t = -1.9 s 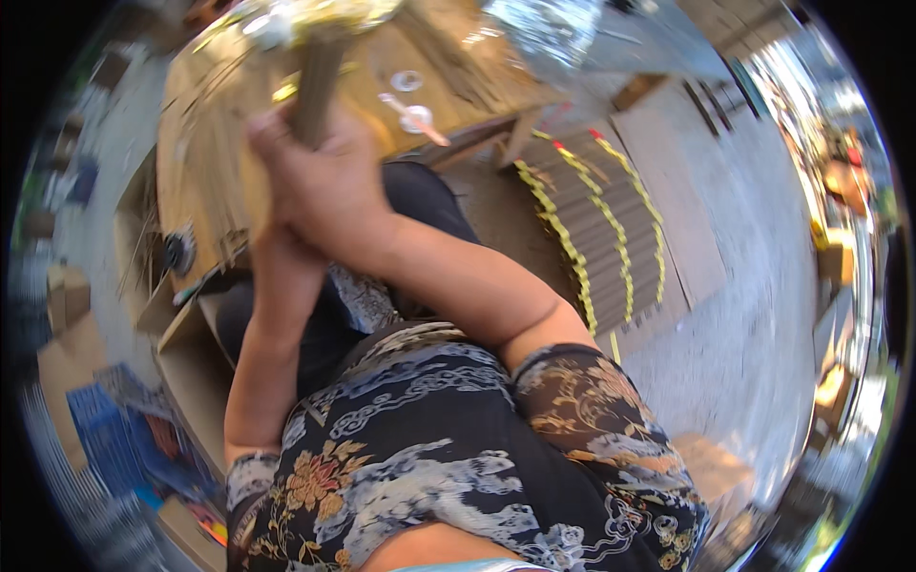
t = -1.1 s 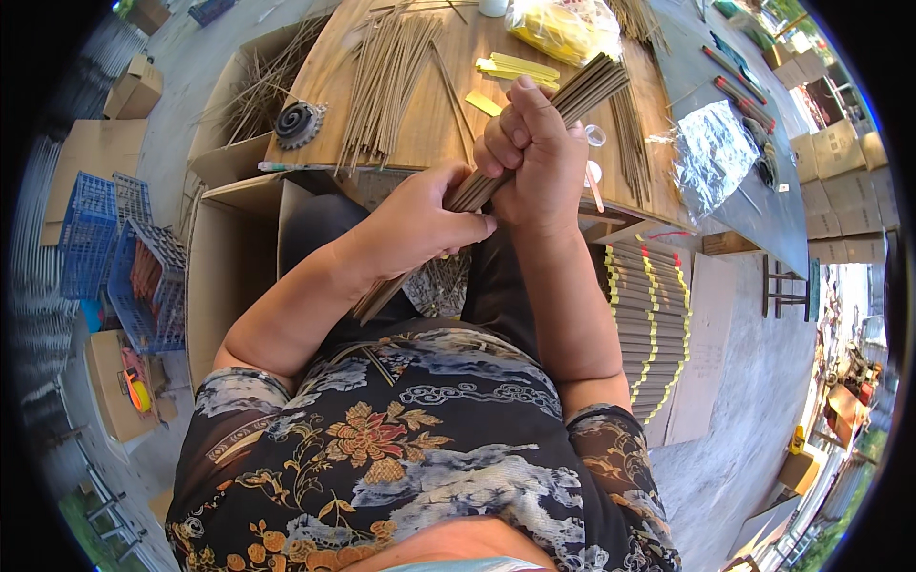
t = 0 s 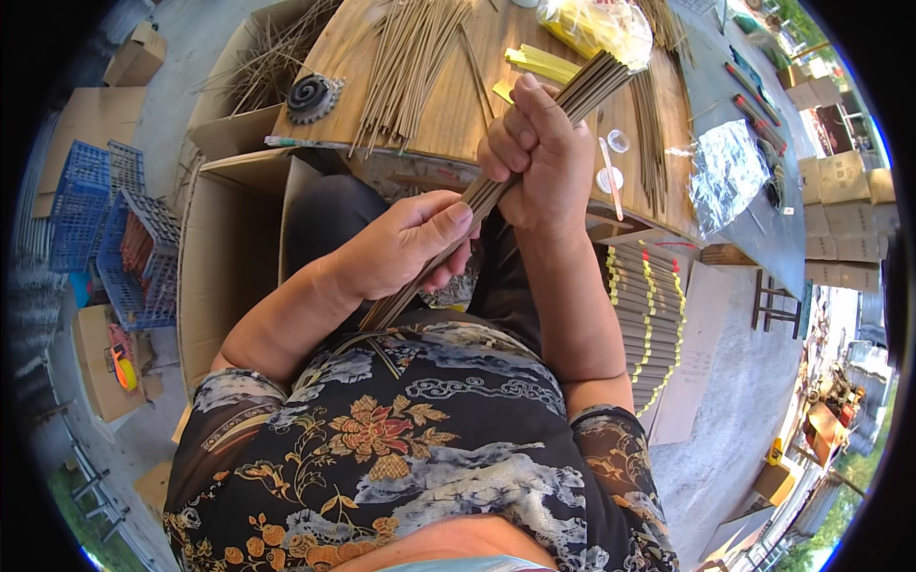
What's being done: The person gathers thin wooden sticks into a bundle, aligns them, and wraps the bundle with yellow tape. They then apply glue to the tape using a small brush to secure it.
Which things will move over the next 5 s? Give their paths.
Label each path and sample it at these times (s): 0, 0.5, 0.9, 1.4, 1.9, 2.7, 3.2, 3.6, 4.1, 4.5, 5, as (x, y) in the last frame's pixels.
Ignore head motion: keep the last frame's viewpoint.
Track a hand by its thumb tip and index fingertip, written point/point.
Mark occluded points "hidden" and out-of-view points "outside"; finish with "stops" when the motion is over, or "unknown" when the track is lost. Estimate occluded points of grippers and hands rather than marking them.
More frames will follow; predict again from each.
bundle of thin brown sticks: (481, 194) (467, 153) (408, 113) (410, 116) (406, 118) (420, 179) (426, 184) (428, 183) (430, 183) (429, 178) (434, 157)
yellow paper strip: (504, 90) (504, 90) (504, 90) (513, 92) (519, 74) (396, 202) (403, 208) (414, 226) (413, 222) (414, 214) (431, 171)
left hand: (465, 203)/(477, 238) (446, 170)/(459, 205) (394, 117)/(418, 150) (396, 115)/(416, 149) (395, 118)/(417, 153) (410, 178)/(429, 212) (402, 181)/(442, 202) (408, 178)/(440, 222) (409, 180)/(437, 216) (409, 176)/(438, 208) (420, 161)/(440, 152)
right hand: (528, 84)/(532, 103) (534, 30)/(492, 43) (517, 110)/(531, 101) (535, 108)/(532, 109) (532, 94)/(534, 96) (422, 203)/(430, 212) (426, 207)/(438, 220) (426, 206)/(445, 223) (427, 207)/(441, 218) (428, 206)/(447, 213) (438, 192)/(447, 190)

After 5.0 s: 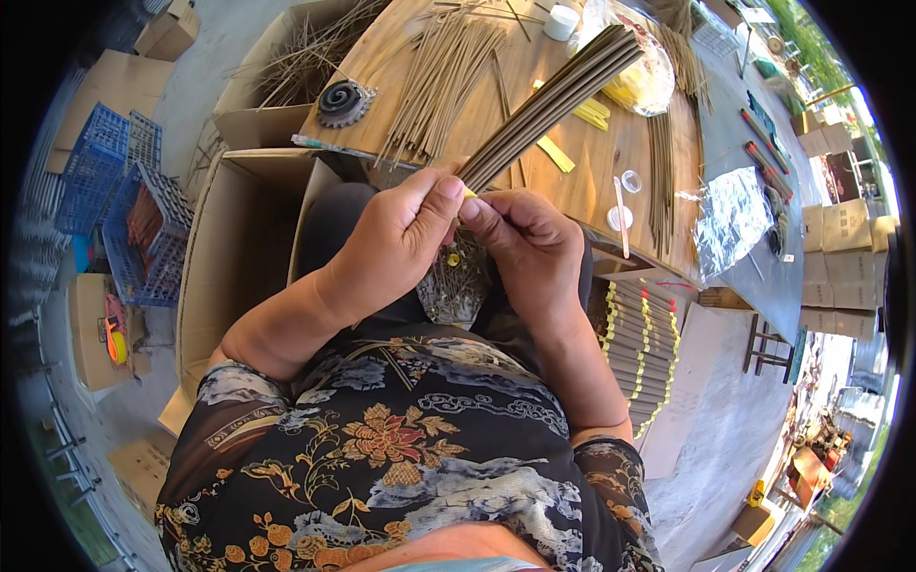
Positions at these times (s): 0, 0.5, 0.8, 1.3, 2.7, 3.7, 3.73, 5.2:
bundle of thin brown sticks: (467, 180) (476, 197) (477, 198) (478, 211) (518, 273) (508, 244) (508, 244) (517, 221)
yellow paper strip: (469, 194) (471, 212) (468, 215) (446, 192) (460, 254) (489, 267) (489, 267) (475, 183)
left hand: (455, 182)/(471, 176) (462, 199)/(476, 222) (459, 203)/(473, 227) (458, 216)/(478, 204) (495, 265)/(489, 312) (490, 236)/(502, 220) (489, 235)/(502, 220) (496, 242)/(511, 199)
right hand: (467, 214)/(474, 213) (478, 226)/(472, 233) (481, 229)/(475, 234) (471, 244)/(462, 247) (494, 319)/(496, 255) (496, 286)/(503, 283) (496, 286)/(503, 283) (509, 254)/(495, 247)

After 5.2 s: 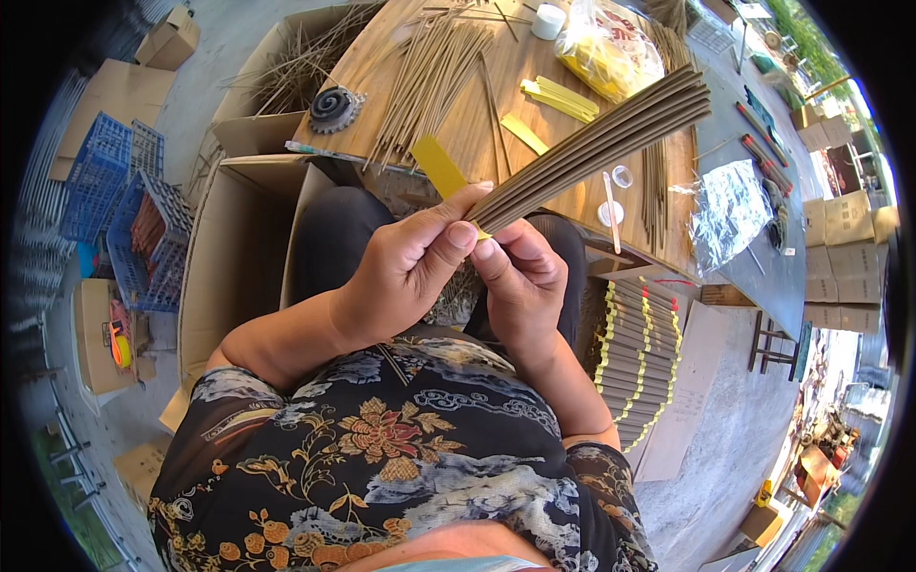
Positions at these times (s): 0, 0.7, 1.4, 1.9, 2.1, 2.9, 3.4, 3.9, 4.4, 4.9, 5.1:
bundle of thin brown sticks: (490, 213) (504, 254) (494, 247) (498, 240) (498, 239) (499, 238) (493, 219) (491, 224) (492, 233) (487, 229) (504, 242)
yellow paper strip: (447, 177) (441, 245) (462, 245) (470, 257) (476, 264) (482, 270) (478, 251) (475, 241) (471, 240) (465, 254) (475, 262)
left hand: (468, 234)/(483, 192) (477, 250)/(500, 215) (485, 261)/(498, 247) (466, 263)/(482, 229) (464, 256)/(485, 220) (459, 262)/(491, 217) (451, 241)/(480, 198) (457, 256)/(481, 208) (471, 266)/(488, 227) (464, 247)/(473, 265) (477, 253)/(478, 266)
right hand: (482, 246)/(469, 240) (488, 313)/(467, 258) (487, 239)/(492, 239) (494, 231)/(495, 228) (499, 227)/(500, 225) (501, 228)/(503, 231) (481, 234)/(490, 213) (476, 249)/(490, 209) (480, 259)/(488, 212) (491, 248)/(497, 185) (573, 165)/(545, 184)

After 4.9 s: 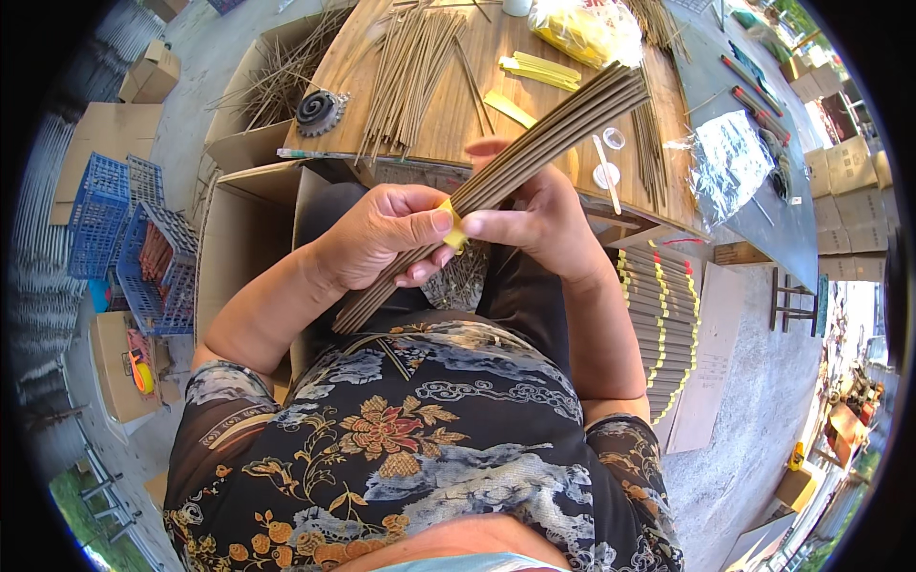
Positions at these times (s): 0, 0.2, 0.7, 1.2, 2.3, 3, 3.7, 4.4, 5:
bundle of thin brown sticks: (471, 197) (487, 206) (492, 201) (503, 199) (482, 196) (465, 171) (474, 168) (479, 171) (471, 183)
yellow paper strip: (452, 225) (463, 231) (472, 220) (475, 217) (476, 219) (459, 197) (469, 197) (473, 199) (470, 206)
left hand: (449, 217)/(463, 235) (464, 222)/(469, 236) (479, 225)/(475, 237) (480, 222)/(482, 227) (465, 191)/(475, 228) (446, 177)/(476, 189) (464, 172)/(487, 189) (467, 187)/(492, 201) (464, 199)/(487, 194)
right hand: (476, 213)/(476, 155) (542, 118)/(519, 142) (539, 106)/(525, 144) (555, 111)/(545, 163) (556, 107)/(507, 99) (463, 205)/(460, 160) (472, 194)/(466, 156) (475, 198)/(466, 158) (466, 218)/(467, 167)

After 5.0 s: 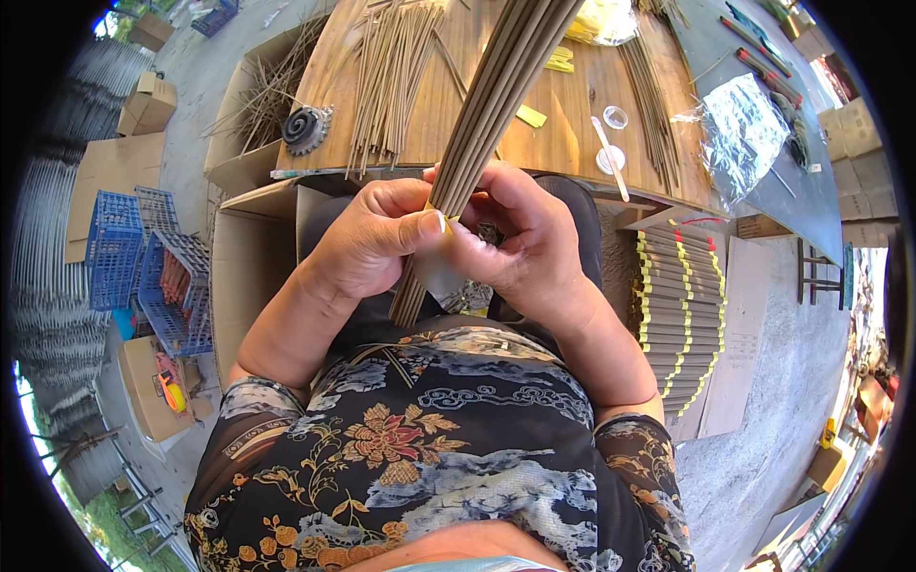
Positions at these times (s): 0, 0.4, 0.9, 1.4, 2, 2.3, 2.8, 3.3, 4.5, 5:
bundle of thin brown sticks: (447, 197) (446, 178) (423, 127) (412, 114) (374, 119) (367, 117) (356, 124) (360, 121) (340, 109) (349, 114)
yellow paper strip: (448, 223) (448, 207) (430, 151) (422, 138) (388, 131) (380, 132) (365, 147) (367, 144) (356, 121) (364, 120)
flat pale glue applicator stick: (610, 157) (610, 157) (609, 155) (566, 136) (428, 180) (415, 179) (422, 177) (432, 184) (396, 177) (404, 173)
left hand: (434, 220)/(468, 206) (437, 194)/(460, 200) (412, 136)/(443, 147) (400, 127)/(434, 128) (357, 122)/(409, 123) (348, 125)/(402, 122) (325, 129)/(400, 132) (327, 120)/(402, 131) (325, 122)/(368, 108) (340, 128)/(367, 113)
right hand: (446, 236)/(442, 180) (455, 214)/(454, 172) (618, 177)/(632, 194) (589, 206)/(577, 192) (469, 261)/(460, 215) (458, 267)/(446, 218) (483, 240)/(473, 214) (494, 233)/(484, 217) (452, 259)/(443, 218) (463, 257)/(458, 216)

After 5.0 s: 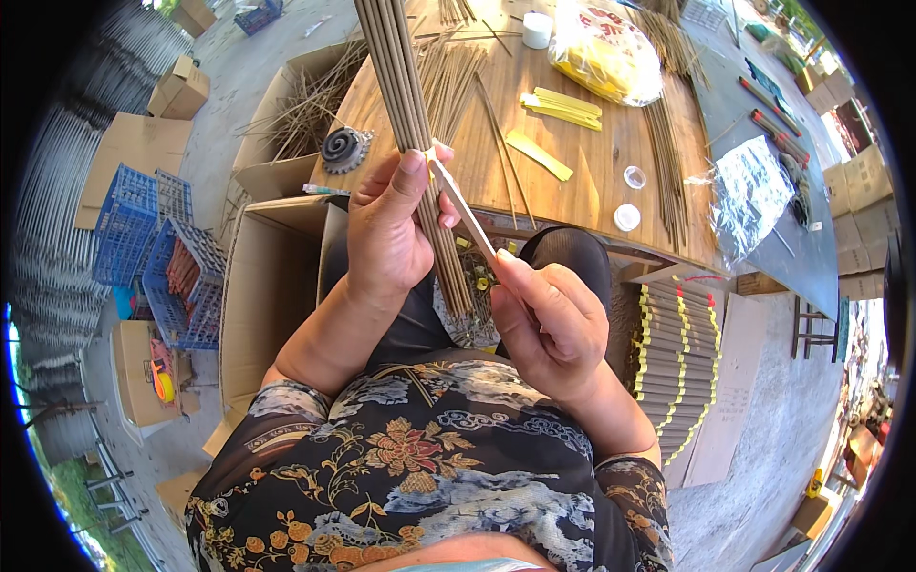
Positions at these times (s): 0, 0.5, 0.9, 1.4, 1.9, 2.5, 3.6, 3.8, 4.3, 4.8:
bundle of thin brown sticks: (415, 149) (402, 135) (442, 142) (442, 148) (426, 165) (429, 153) (362, 151) (393, 170) (392, 188) (397, 214)
yellow paper strip: (428, 157) (412, 151) (447, 162) (449, 166) (424, 185) (419, 176) (392, 189) (417, 211) (414, 231) (412, 255)
flat pale glue applicator stick: (464, 213) (614, 181) (626, 210) stops
left hand: (405, 160)/(432, 151) (381, 145)/(429, 143) (420, 147)/(468, 146) (424, 151)/(468, 154) (421, 179)/(453, 186) (452, 167)/(451, 178) (344, 90)/(361, 77) (370, 111)/(393, 85) (378, 95)/(413, 75) (387, 113)/(450, 76)
right hand: (500, 295)/(505, 258) (615, 240)/(622, 218) (629, 230)/(632, 221) (625, 241)/(643, 230) (425, 290)/(422, 276) (422, 266)/(436, 240) (419, 248)/(438, 210) (388, 231)/(401, 202) (384, 251)/(401, 254) (390, 275)/(420, 282)

